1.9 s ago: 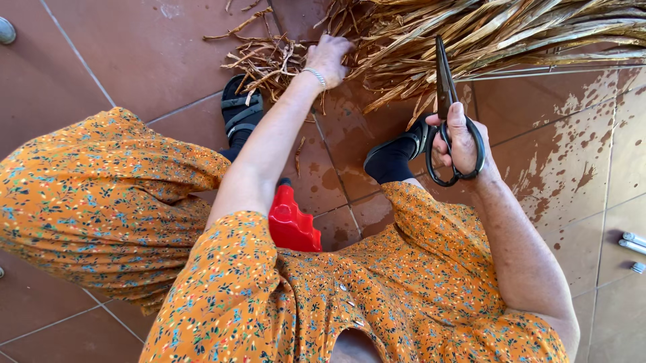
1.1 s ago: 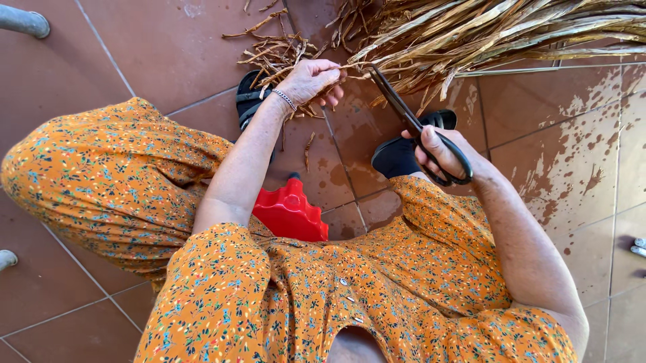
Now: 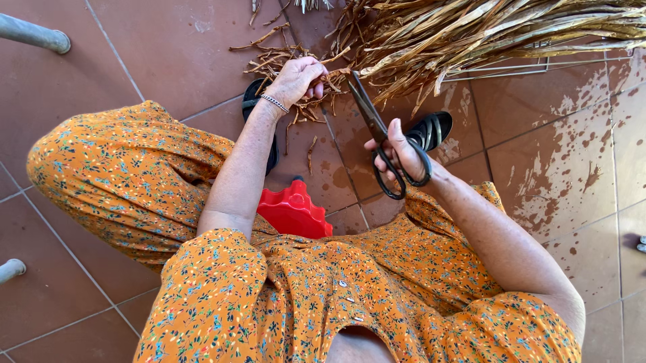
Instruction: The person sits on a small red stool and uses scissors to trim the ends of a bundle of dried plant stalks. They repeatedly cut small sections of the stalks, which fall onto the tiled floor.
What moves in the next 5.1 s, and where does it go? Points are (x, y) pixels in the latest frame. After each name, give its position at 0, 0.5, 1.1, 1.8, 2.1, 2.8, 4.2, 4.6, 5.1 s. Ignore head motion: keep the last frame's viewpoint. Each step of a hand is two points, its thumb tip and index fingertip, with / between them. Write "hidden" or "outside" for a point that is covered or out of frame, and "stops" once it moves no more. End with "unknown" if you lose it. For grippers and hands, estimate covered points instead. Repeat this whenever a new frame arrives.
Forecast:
large black scissors: (384, 138) (378, 127) (424, 125) (398, 133) (401, 134) (431, 101) (451, 102) (405, 122) (391, 129)
left hand: (320, 67)/(324, 76) (306, 81)/(310, 88) (361, 87)/(356, 67) (339, 90)/(340, 97) (335, 97)/(338, 87) (325, 86)/(324, 67) (346, 82)/(346, 74) (318, 83)/(329, 78) (327, 94)/(335, 86)
right hand: (399, 120)/(369, 149) (381, 113)/(368, 139) (433, 110)/(408, 133) (395, 126)/(390, 143) (398, 131)/(393, 144) (438, 87)/(413, 111) (463, 87)/(433, 112) (422, 120)/(397, 134) (395, 124)/(383, 140)

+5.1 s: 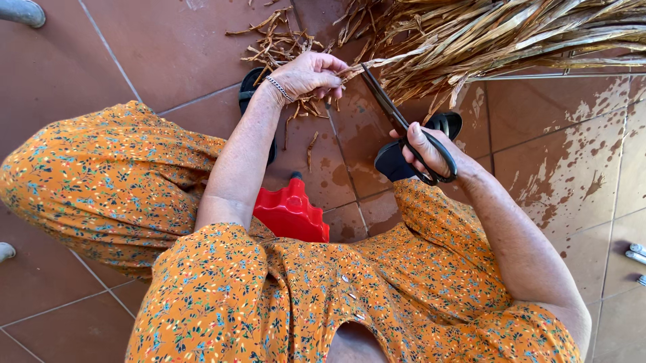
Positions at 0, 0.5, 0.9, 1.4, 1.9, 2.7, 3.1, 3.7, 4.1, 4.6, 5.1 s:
large black scissors: (406, 128) (388, 112) (436, 86) (451, 89) (454, 109) (428, 106) (427, 116) (416, 111) (415, 119) (421, 90) (407, 117)
left hand: (339, 82)/(349, 74) (335, 76)/(333, 68) (315, 37)/(320, 31) (328, 21)/(329, 21) (400, 47)/(397, 5) (351, 29)/(350, 36) (335, 51)/(338, 46) (330, 42)/(325, 57) (326, 35)/(328, 42) (334, 48)/(331, 59) (309, 43)/(306, 46)
right hand: (413, 125)/(395, 137) (387, 108)/(377, 126) (436, 67)/(420, 93) (458, 71)/(435, 97) (464, 93)/(434, 118) (445, 97)/(413, 112) (438, 113)/(412, 122) (430, 109)/(401, 115) (427, 115)/(403, 122) (427, 85)/(405, 99) (426, 105)/(390, 127)

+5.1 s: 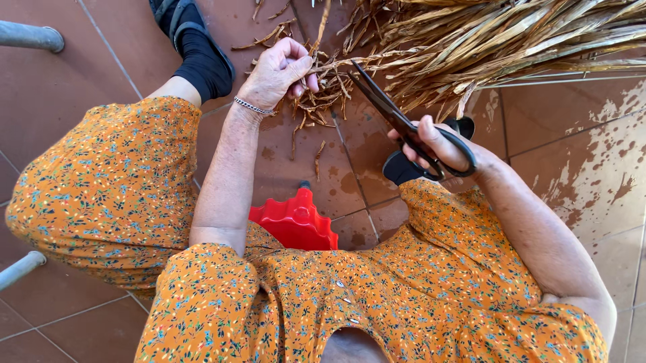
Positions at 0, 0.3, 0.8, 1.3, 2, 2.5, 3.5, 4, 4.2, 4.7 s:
large black scissors: (409, 129) (387, 115) (466, 110) (466, 124) (438, 107) (447, 95) (463, 103) (460, 104) (459, 103) (465, 75)
bundle of dried brown stalks: (503, 38) (503, 38) (503, 38) (503, 38) (503, 38) (503, 38) (577, 1) (589, 4) stops
left hand: (308, 58)/(306, 60) (312, 75)/(308, 73) (307, 77)/(302, 73) (392, 25)/(395, 9) (371, 68)/(371, 73) (310, 93)/(305, 70) (411, 23)/(420, 7) outside outside outside
right hand: (427, 118)/(393, 137) (389, 112)/(377, 132) (486, 86)/(445, 117) (478, 109)/(446, 134) (450, 95)/(419, 115) (466, 83)/(428, 105) (481, 99)/(439, 110) (477, 91)/(437, 110) (474, 93)/(437, 111) (498, 72)/(438, 81)

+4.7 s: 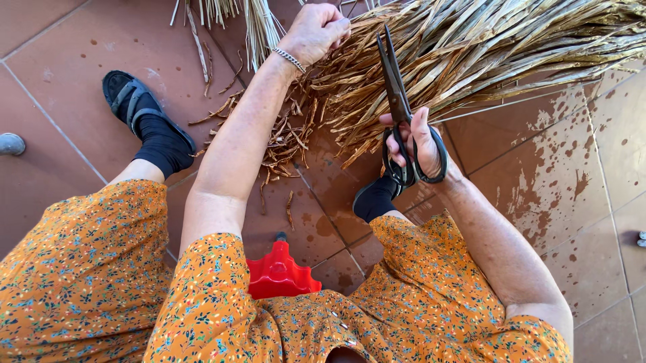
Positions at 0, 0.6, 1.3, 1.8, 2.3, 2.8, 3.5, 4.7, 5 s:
large black scissors: (402, 114) (396, 107) (399, 96) (428, 126) (428, 134) (402, 137) (403, 137) (399, 151) (397, 152)
left hand: (350, 21)/(346, 33) (352, 25)/(347, 39) (353, 35)/(349, 48) (272, 103)/(267, 98) (347, 94)/(347, 66) (325, 101)/(328, 91) (315, 95)/(313, 95) (311, 102)/(320, 93) (322, 125)/(327, 114)
right hand: (427, 109)/(382, 121) (421, 95)/(375, 116) (418, 82)/(379, 104) (450, 115)/(405, 129) (444, 128)/(405, 139) (410, 126)/(386, 146) (409, 132)/(388, 144) (401, 142)/(388, 162) (401, 146)/(386, 164)

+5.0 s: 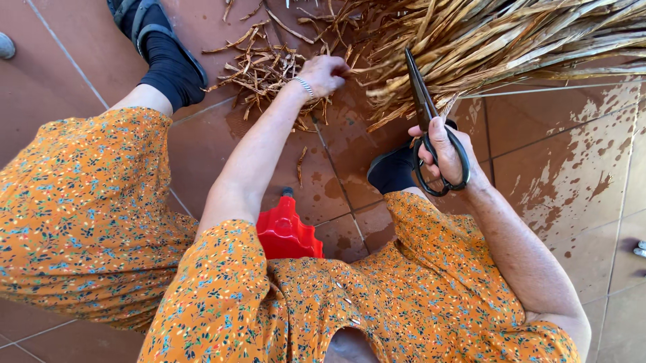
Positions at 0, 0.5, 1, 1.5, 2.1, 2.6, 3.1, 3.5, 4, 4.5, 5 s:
large black scissors: (429, 126) (402, 140) (393, 133) (392, 137) (369, 131) (457, 109) (441, 109) (437, 105) (441, 106) (438, 107) (418, 99)
left hand: (346, 81)/(354, 69) (324, 84)/(325, 83) (321, 83)/(324, 86) (303, 82)/(308, 83) (302, 99)/(304, 100) (383, 53)/(378, 49) (402, 40)/(399, 45) (368, 72)/(365, 70) (375, 10)/outside (359, 13)/(363, 7) (345, 9)/(346, 19)
right hand: (437, 120)/(413, 137) (404, 143)/(394, 146) (386, 135)/(385, 147) (394, 148)/(385, 142) (363, 141)/(377, 149) (467, 115)/(438, 117) (447, 113)/(427, 118) (443, 100)/(419, 114) (455, 92)/(420, 117) (451, 103)/(418, 117) (432, 95)/(402, 105)

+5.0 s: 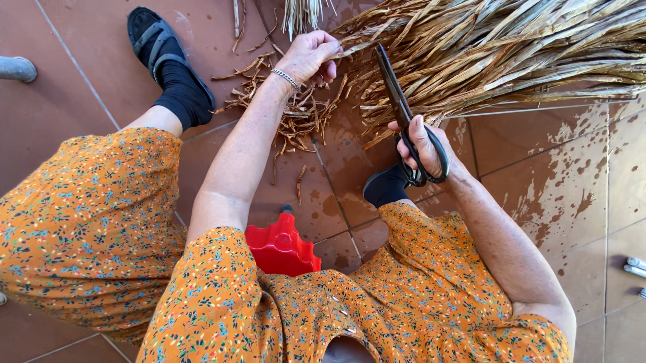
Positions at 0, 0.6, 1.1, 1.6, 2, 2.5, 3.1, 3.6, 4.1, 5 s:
large black scissors: (406, 121) (393, 116) (386, 116) (378, 126) (407, 119) (417, 134) (412, 132) (403, 105) (410, 106) (409, 100)
bundle of dried brown stalks: (495, 54) (495, 54) (495, 54) (495, 54) (495, 54) (495, 54) (499, 48) (511, 49) stops
left hand: (337, 44)/(338, 53) (331, 50)/(331, 63) (331, 63)/(331, 69) (332, 84)/(330, 82) (299, 112)/(289, 96) (361, 27)/outside (339, 41)/(342, 37) (345, 40)/(345, 44) (359, 29)/(362, 8) (367, 37)/(364, 42)
right hand: (417, 117)/(391, 128) (403, 109)/(380, 124) (388, 113)/(373, 128) (377, 124)/(366, 140) (416, 102)/(389, 126) (424, 126)/(400, 142) (416, 133)/(396, 138) (414, 101)/(388, 111) (410, 107)/(393, 112) (413, 99)/(392, 110)

